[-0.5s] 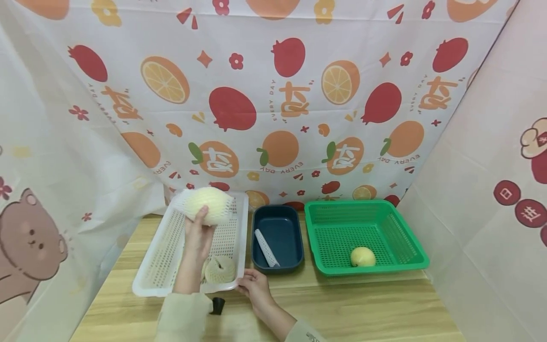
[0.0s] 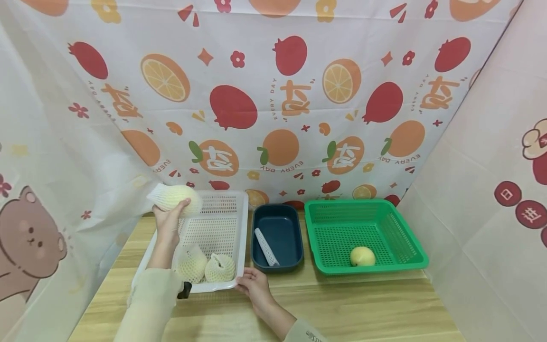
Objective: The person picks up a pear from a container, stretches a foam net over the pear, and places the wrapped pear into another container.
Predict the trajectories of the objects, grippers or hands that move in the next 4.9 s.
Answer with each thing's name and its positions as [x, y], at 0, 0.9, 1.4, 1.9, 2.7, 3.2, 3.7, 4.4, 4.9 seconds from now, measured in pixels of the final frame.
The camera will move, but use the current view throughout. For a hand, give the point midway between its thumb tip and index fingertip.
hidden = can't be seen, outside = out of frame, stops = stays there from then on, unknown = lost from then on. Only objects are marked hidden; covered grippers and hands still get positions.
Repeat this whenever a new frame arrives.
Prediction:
pear wrapped in white foam net: [179, 200] [185, 223] [213, 215] [218, 229] [225, 240] stops
left hand: [158, 196] [168, 218] [196, 214] [203, 228] [208, 236] [209, 241] [209, 235] [222, 206] [251, 232]
right hand: [222, 277] [222, 276] [222, 276] [222, 276] [221, 276] [222, 276] [222, 275] [236, 267] [263, 251]

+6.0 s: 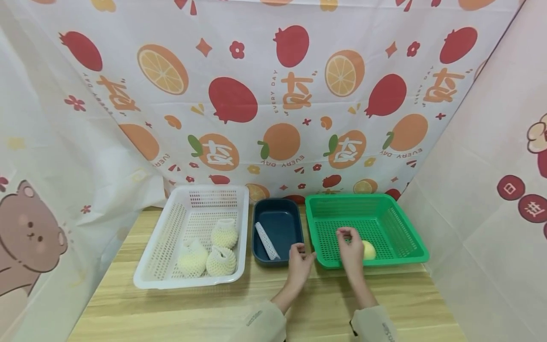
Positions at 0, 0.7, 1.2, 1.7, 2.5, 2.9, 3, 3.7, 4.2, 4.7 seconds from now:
yellow pear: [366, 251] [361, 251] [359, 249] [355, 249] [349, 245] [347, 243] [346, 243] [345, 239] [340, 232] [325, 240]
left hand: [296, 250] [309, 254] [309, 253] unknown
right hand: [324, 232] [347, 244] [343, 245] [340, 239] [336, 244] [331, 244] [331, 245] [330, 240] [325, 232] [307, 238]

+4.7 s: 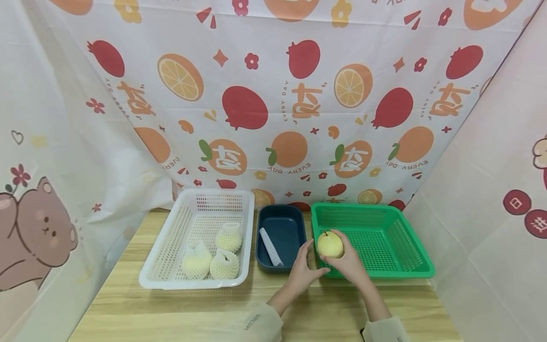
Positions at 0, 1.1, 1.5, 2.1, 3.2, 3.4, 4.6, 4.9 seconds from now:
yellow pear: [330, 246] [286, 292] [285, 299] [283, 302] stops
left hand: [306, 254] [273, 292] [272, 300] [269, 304] [250, 272] [247, 263] [248, 257] [248, 257]
right hand: [312, 244] [270, 290] [267, 300] [265, 302] [267, 300] [267, 299] [261, 254] [263, 255]

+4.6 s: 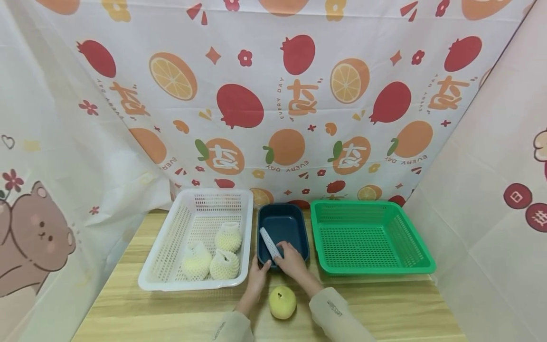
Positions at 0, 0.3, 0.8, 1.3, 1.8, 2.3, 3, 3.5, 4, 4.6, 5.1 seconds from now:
white foam net sleeve: [270, 244] [271, 245] [276, 240] [282, 238] [284, 240] [284, 243] [287, 248] [289, 254] [286, 273] [289, 277] [284, 284]
left hand: [248, 257] [248, 257] [248, 257] [248, 258] [246, 261] [251, 272] [260, 272] [262, 269] [266, 276] [260, 272] [260, 277]
right hand: [261, 253] [263, 254] [269, 248] [275, 247] [278, 250] [278, 255] [273, 262] [278, 261] [277, 268] stops

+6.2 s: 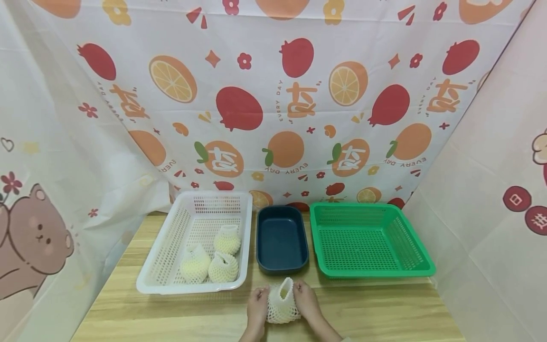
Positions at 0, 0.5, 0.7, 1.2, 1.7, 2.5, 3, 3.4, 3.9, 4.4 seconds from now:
yellow pear: [281, 306] [281, 306] [281, 306] [281, 306] [284, 306] [285, 305] [284, 302] [279, 277] [281, 265] [285, 269]
white foam net sleeve: [282, 302] [283, 304] [282, 304] [283, 304] [285, 305] [286, 304] [284, 300] [280, 278] [281, 266] [285, 270]
left hand: [254, 291] [253, 292] [253, 293] [253, 293] [250, 294] [270, 304] [268, 303] [261, 276] [260, 261] [260, 262]
right hand: [279, 289] [280, 293] [280, 295] [282, 294] [283, 294] [284, 295] [281, 291] [280, 272] [277, 264] [276, 266]

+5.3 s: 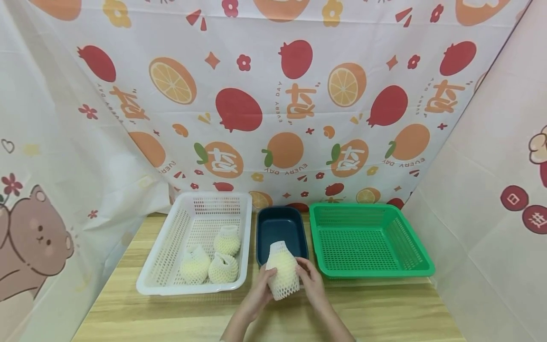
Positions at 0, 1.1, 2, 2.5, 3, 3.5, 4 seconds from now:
left hand: [260, 266] [264, 268] [269, 275] [271, 277] [271, 279] [268, 277] [262, 270]
right hand: [282, 264] [281, 264] [279, 269] [278, 272] [274, 275] [276, 273] [282, 266]

